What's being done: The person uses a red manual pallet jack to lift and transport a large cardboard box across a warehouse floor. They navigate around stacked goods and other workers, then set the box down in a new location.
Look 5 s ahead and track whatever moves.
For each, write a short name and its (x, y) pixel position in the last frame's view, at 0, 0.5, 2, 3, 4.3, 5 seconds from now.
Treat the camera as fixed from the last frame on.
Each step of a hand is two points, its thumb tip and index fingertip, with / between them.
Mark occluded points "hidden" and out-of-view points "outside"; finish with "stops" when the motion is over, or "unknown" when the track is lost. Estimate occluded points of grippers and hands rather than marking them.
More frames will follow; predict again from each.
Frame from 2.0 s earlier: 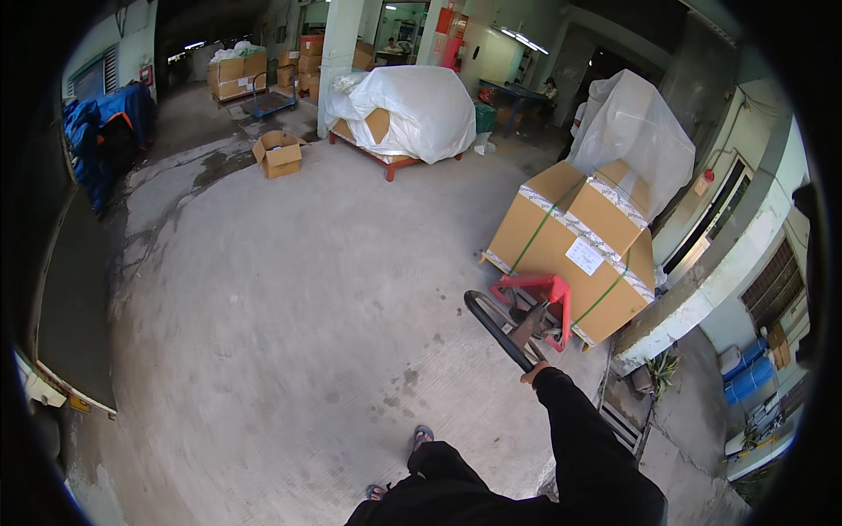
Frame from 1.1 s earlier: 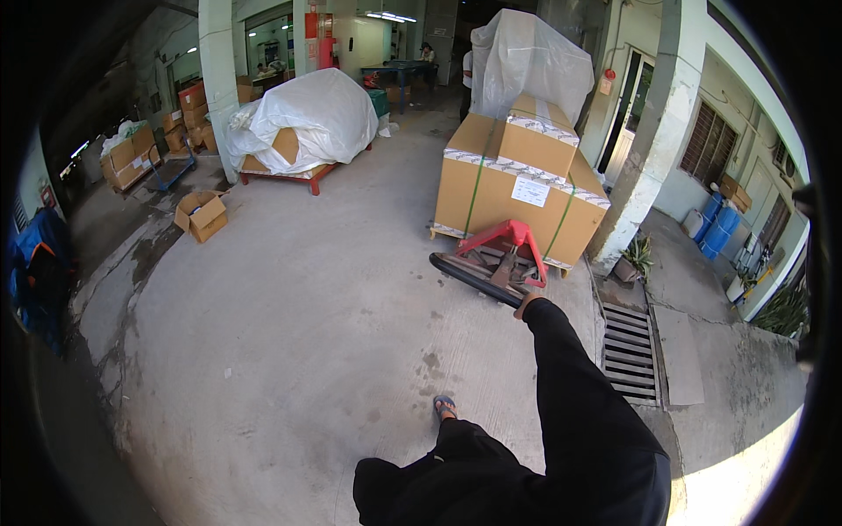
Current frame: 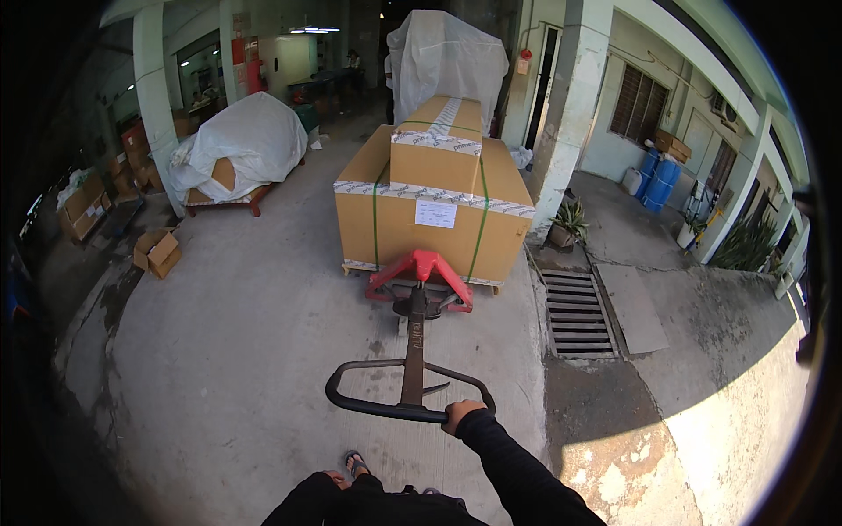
red manual pallet jack: (420, 292) (367, 301) (247, 214) (294, 193) (314, 165) (314, 131)
strapped cardboard boxes on a wooden pallet: (435, 195) (366, 198) (276, 149) (347, 152) (382, 155) (395, 137)
left hand: (348, 481)/(341, 479) (262, 512)/(262, 518) (155, 277)/(153, 282) (209, 206)/(206, 210) (286, 162)/(284, 165) (324, 146)/(326, 150)
right hand: (448, 425)/(453, 421) (458, 483)/(459, 477) (215, 248)/(216, 255) (268, 197)/(265, 201) (277, 160)/(278, 160) (271, 133)/(268, 135)

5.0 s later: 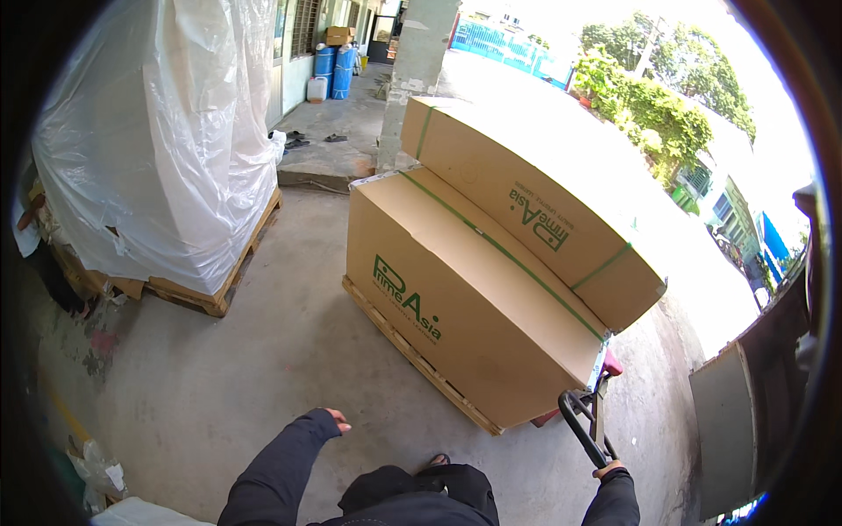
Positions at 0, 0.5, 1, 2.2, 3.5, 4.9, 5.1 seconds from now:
red manual pallet jack: (596, 394) (618, 421) outside hidden hidden hidden hidden
strapped cardboard boxes on a wooden pallet: (487, 263) (531, 266) (621, 374) outside hidden hidden hidden
left hand: (348, 426)/(340, 420) (370, 415)/(369, 406) outside unknown
right hand: (594, 477)/(603, 473) (575, 508)/(583, 504) outside unknown

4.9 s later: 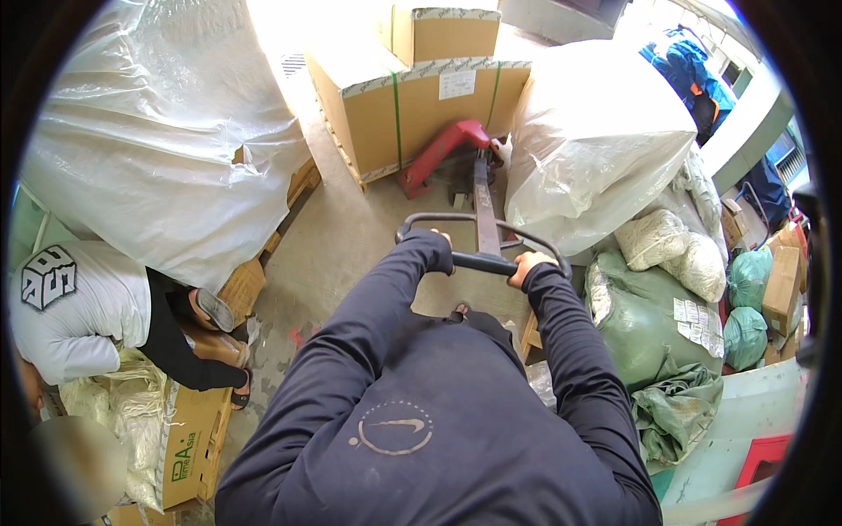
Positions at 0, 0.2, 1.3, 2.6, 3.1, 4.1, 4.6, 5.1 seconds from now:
red manual pallet jack: (471, 155) (458, 172) (337, 301) (263, 373) (407, 239) (427, 232) (424, 235) (453, 157)
strapped cardboard boxes on a wooden pallet: (421, 92) (409, 104) (281, 201) (209, 251) (397, 137) (412, 168) (429, 143) (454, 91)
left hand: (449, 274)/(440, 256) (419, 298)/(413, 280) (279, 405)/(284, 385) (216, 385)/(205, 374) (367, 53)/(351, 47) (388, 33)/(366, 33) (409, 58)/(393, 63) (446, 38)/(434, 31)
right hand: (514, 282)/(518, 269) (487, 311)/(495, 298) (339, 445)/(353, 435) (350, 503)/(377, 508) (574, 65)/(581, 86) unknown

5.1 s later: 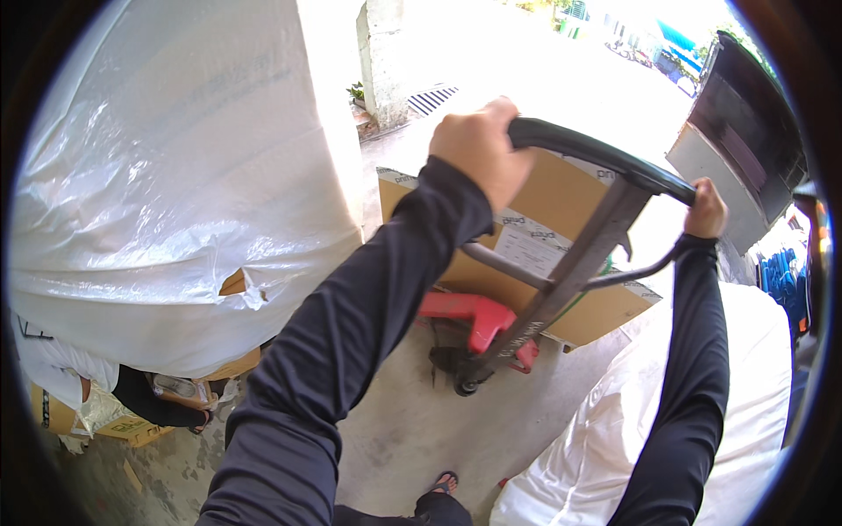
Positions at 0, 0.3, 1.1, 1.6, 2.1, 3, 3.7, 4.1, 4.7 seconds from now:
red manual pallet jack: (480, 329) (490, 255) (496, 116) (471, 74) (481, 60) (494, 55) (513, 86) (540, 99) (573, 133)
strapped cardboard boxes on a wooden pallet: (533, 237) (526, 184) (545, 100) (521, 65) (519, 54) (515, 49) (544, 74) (559, 89) (588, 112)
left hand: (528, 147)/(515, 129) (483, 93)/(471, 85) (422, 53)/(416, 50) (415, 39)/(413, 38) (439, 41)/(435, 41) (511, 52)/(510, 51) (554, 73)/(554, 74) (587, 87)/(588, 89) (601, 104)/(601, 105)
right hand: (704, 187)/(698, 190) (635, 111)/(628, 118) (517, 54)/(518, 59) (490, 39)/(496, 48) (490, 41)/(499, 48) (516, 45)/(521, 50) (524, 60)/(525, 62) (560, 66)/(562, 71) (606, 93)/(611, 101)

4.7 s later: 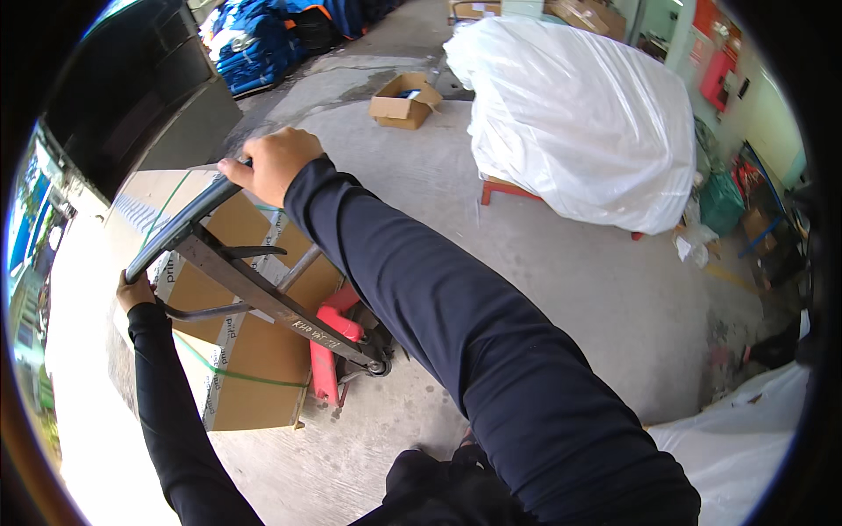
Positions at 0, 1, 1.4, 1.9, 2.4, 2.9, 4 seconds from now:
red manual pallet jack: (339, 339) (401, 241) (425, 282) (476, 296) (545, 324) (606, 256) (723, 274)
strapped cardboard boxes on a wooden pallet: (217, 302) (304, 175) (364, 231) (426, 254) (524, 295) (600, 200) (740, 239)
left hand: (140, 267)/(140, 270) (502, 303)/(483, 340) (504, 313)/(493, 319) (546, 310)/(534, 316) (591, 318)/(578, 323) (639, 279)/(632, 287) (727, 340)/(721, 344)
right hand: (221, 172)/(254, 167) (493, 238)/(484, 229) (494, 246)/(482, 245) (530, 243)/(519, 243) (572, 249)/(562, 247) (615, 222)/(603, 222) (717, 285)/(712, 284)

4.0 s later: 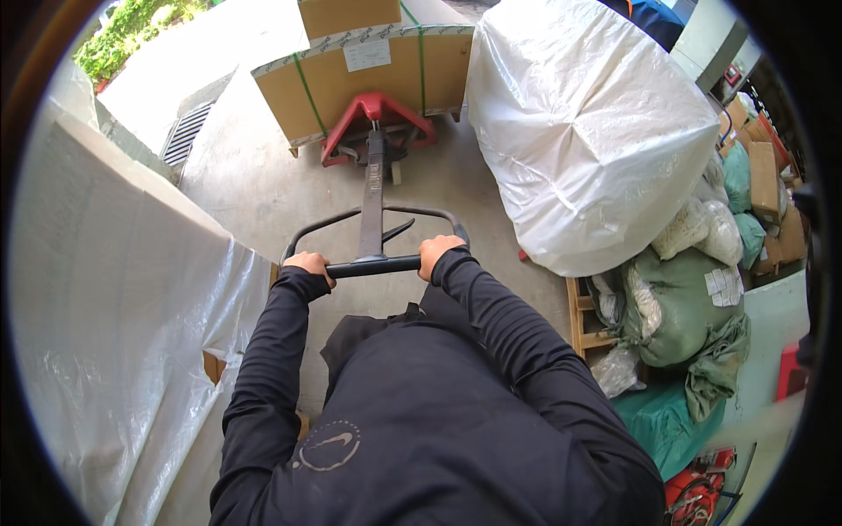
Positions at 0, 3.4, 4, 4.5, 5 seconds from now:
red manual pallet jack: (375, 135) outside hidden hidden hidden
left hand: (328, 282)/(325, 274) outside unknown
right hand: (431, 265)/(432, 259) outside unknown

